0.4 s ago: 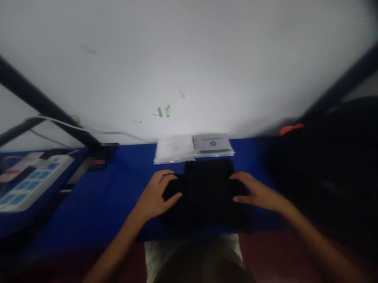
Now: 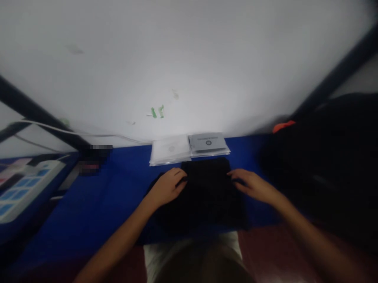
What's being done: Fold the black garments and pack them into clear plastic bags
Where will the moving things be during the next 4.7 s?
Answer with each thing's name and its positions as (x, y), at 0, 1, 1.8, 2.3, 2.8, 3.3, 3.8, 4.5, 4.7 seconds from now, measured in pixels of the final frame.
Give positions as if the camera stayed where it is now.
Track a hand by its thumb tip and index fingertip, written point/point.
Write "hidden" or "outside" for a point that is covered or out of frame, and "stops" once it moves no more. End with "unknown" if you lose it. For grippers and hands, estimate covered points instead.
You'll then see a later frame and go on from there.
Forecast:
frosted plastic zip bag: (209, 144) (209, 144) (209, 144) (212, 142) (209, 194) (206, 211) (197, 196) (192, 191) (189, 191)
left hand: (185, 181)/(188, 180) (186, 196)/(184, 194) (193, 189)/(195, 175) (194, 190)/(196, 174) (182, 155)/(187, 161) (195, 174)/(191, 184) (165, 155)/(165, 163) (177, 161)/(175, 169) (176, 161)/(174, 168)
right hand: (236, 184)/(230, 182) (231, 187)/(232, 186) (209, 155)/(207, 155) (219, 146)/(222, 147) (214, 170)/(212, 170) (195, 170)/(203, 179) (207, 183)/(220, 187) (202, 175)/(212, 183) (201, 178)/(213, 185)

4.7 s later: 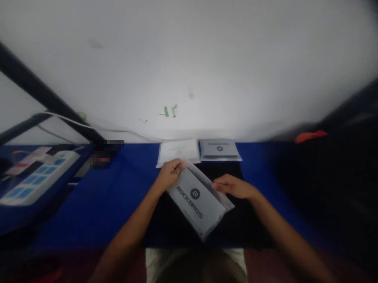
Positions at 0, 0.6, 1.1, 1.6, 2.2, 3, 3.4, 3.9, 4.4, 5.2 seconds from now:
frosted plastic zip bag: (198, 199) (189, 190) (198, 198) (214, 179) (194, 153) (178, 154) stops
black fabric garment: hidden hidden hidden (214, 179) (219, 173) (216, 189) (214, 198) (216, 202) (204, 203) (210, 202)
left hand: (185, 164)/(183, 171) (176, 158)/(174, 166) (186, 164)/(183, 171) (184, 160)/(187, 160) (173, 149)/(171, 153) (207, 177)/(206, 173) (200, 190)/(198, 184) (215, 193)/(219, 191) (155, 197)/(165, 184) (195, 180)/(194, 180)
right hand: (212, 187)/(223, 195) (217, 190)/(227, 202) (212, 190)/(206, 184) (223, 184)/(216, 178) (230, 165)/(226, 157) (225, 175)/(218, 168) (239, 184)/(230, 178) (230, 197)/(224, 183) (245, 189)/(242, 176) (247, 196)/(241, 192)

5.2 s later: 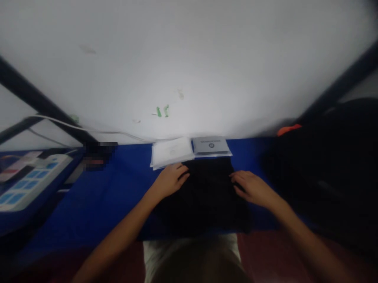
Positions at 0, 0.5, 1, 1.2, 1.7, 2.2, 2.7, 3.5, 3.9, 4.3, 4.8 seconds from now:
frosted plastic zip bag: (211, 147) (211, 147) (211, 147) (211, 147) (211, 147) (211, 147) (209, 145) (220, 193) (217, 225) (206, 223) (186, 203)
left hand: (188, 175)/(188, 175) (186, 169)/(183, 164) (183, 185)/(184, 186) (184, 216)/(185, 205) (200, 214)/(207, 186) (202, 223)/(206, 191) (201, 221)/(207, 190) (189, 162)/(190, 160) (204, 175)/(201, 180) (199, 170)/(196, 176) (181, 160)/(178, 167)
right hand: (236, 187)/(231, 184) (227, 161)/(227, 156) (234, 186)/(234, 186) (234, 193)/(233, 195) (211, 158)/(211, 158) (213, 156)/(212, 156) (209, 152)/(212, 152) (232, 172)/(225, 172) (210, 173)/(213, 180) (207, 177)/(211, 184) (218, 193)/(215, 192)

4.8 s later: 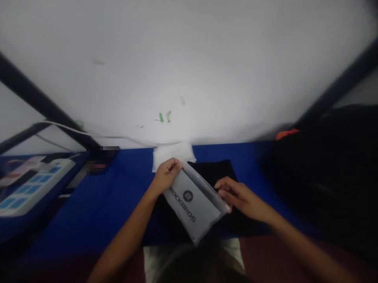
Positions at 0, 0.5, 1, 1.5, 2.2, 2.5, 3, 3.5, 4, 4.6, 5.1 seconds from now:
frosted plastic zip bag: (194, 200) (207, 207) (211, 173) (193, 155) (175, 156) stops
black fabric garment: hidden (209, 208) (214, 172) (209, 179) (208, 192) (208, 192) (209, 192) (209, 190) (215, 195) (199, 196) (203, 199)
left hand: (183, 164)/(180, 171) (196, 171)/(196, 175) (192, 186)/(187, 190) (183, 170)/(182, 173) (166, 168)/(159, 154) (169, 169)/(166, 157) (173, 167)/(180, 153) (182, 166)/(186, 154) (214, 189)/(218, 184) (152, 184)/(154, 173) (192, 194)/(194, 190)
right hand: (220, 195)/(217, 195) (207, 208)/(202, 204) (221, 172)/(218, 168) (219, 174)/(216, 169) (223, 186)/(217, 182) (223, 185)/(217, 182) (225, 187)/(220, 183) (226, 187)/(221, 175) (227, 197)/(220, 168) (234, 182)/(231, 171) (237, 192)/(232, 187)

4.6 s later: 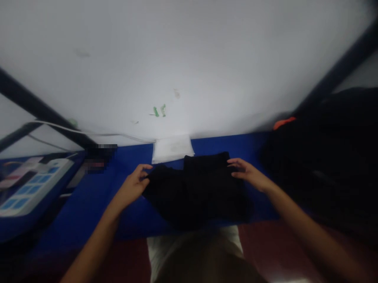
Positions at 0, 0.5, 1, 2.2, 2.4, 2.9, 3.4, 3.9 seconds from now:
left hand: (150, 179)/(152, 168) (190, 187)/(192, 183) (182, 160)/(182, 156) (197, 202)/(196, 176) (196, 197)/(194, 172) (200, 184)/(199, 166) (202, 179)/(201, 164) (202, 179)/(201, 165)
right hand: (232, 174)/(229, 163) (234, 182)/(229, 179) (224, 151)/(224, 150) (215, 187)/(212, 175) (215, 181)/(216, 163) (216, 168)/(217, 155) (203, 179)/(198, 159) (206, 172)/(204, 157)

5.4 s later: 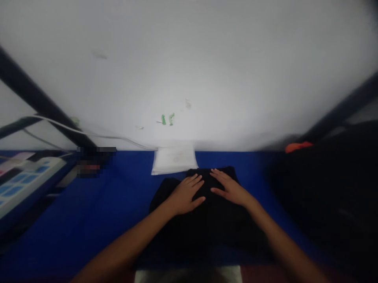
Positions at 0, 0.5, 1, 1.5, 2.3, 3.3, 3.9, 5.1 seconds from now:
right hand: (212, 190)/(209, 174) (212, 191)/(209, 175) (213, 191)/(210, 175) (211, 193)/(209, 175) (210, 191)/(207, 174) (255, 228)/(252, 225) (234, 177)/(235, 171) (239, 204)/(236, 199)

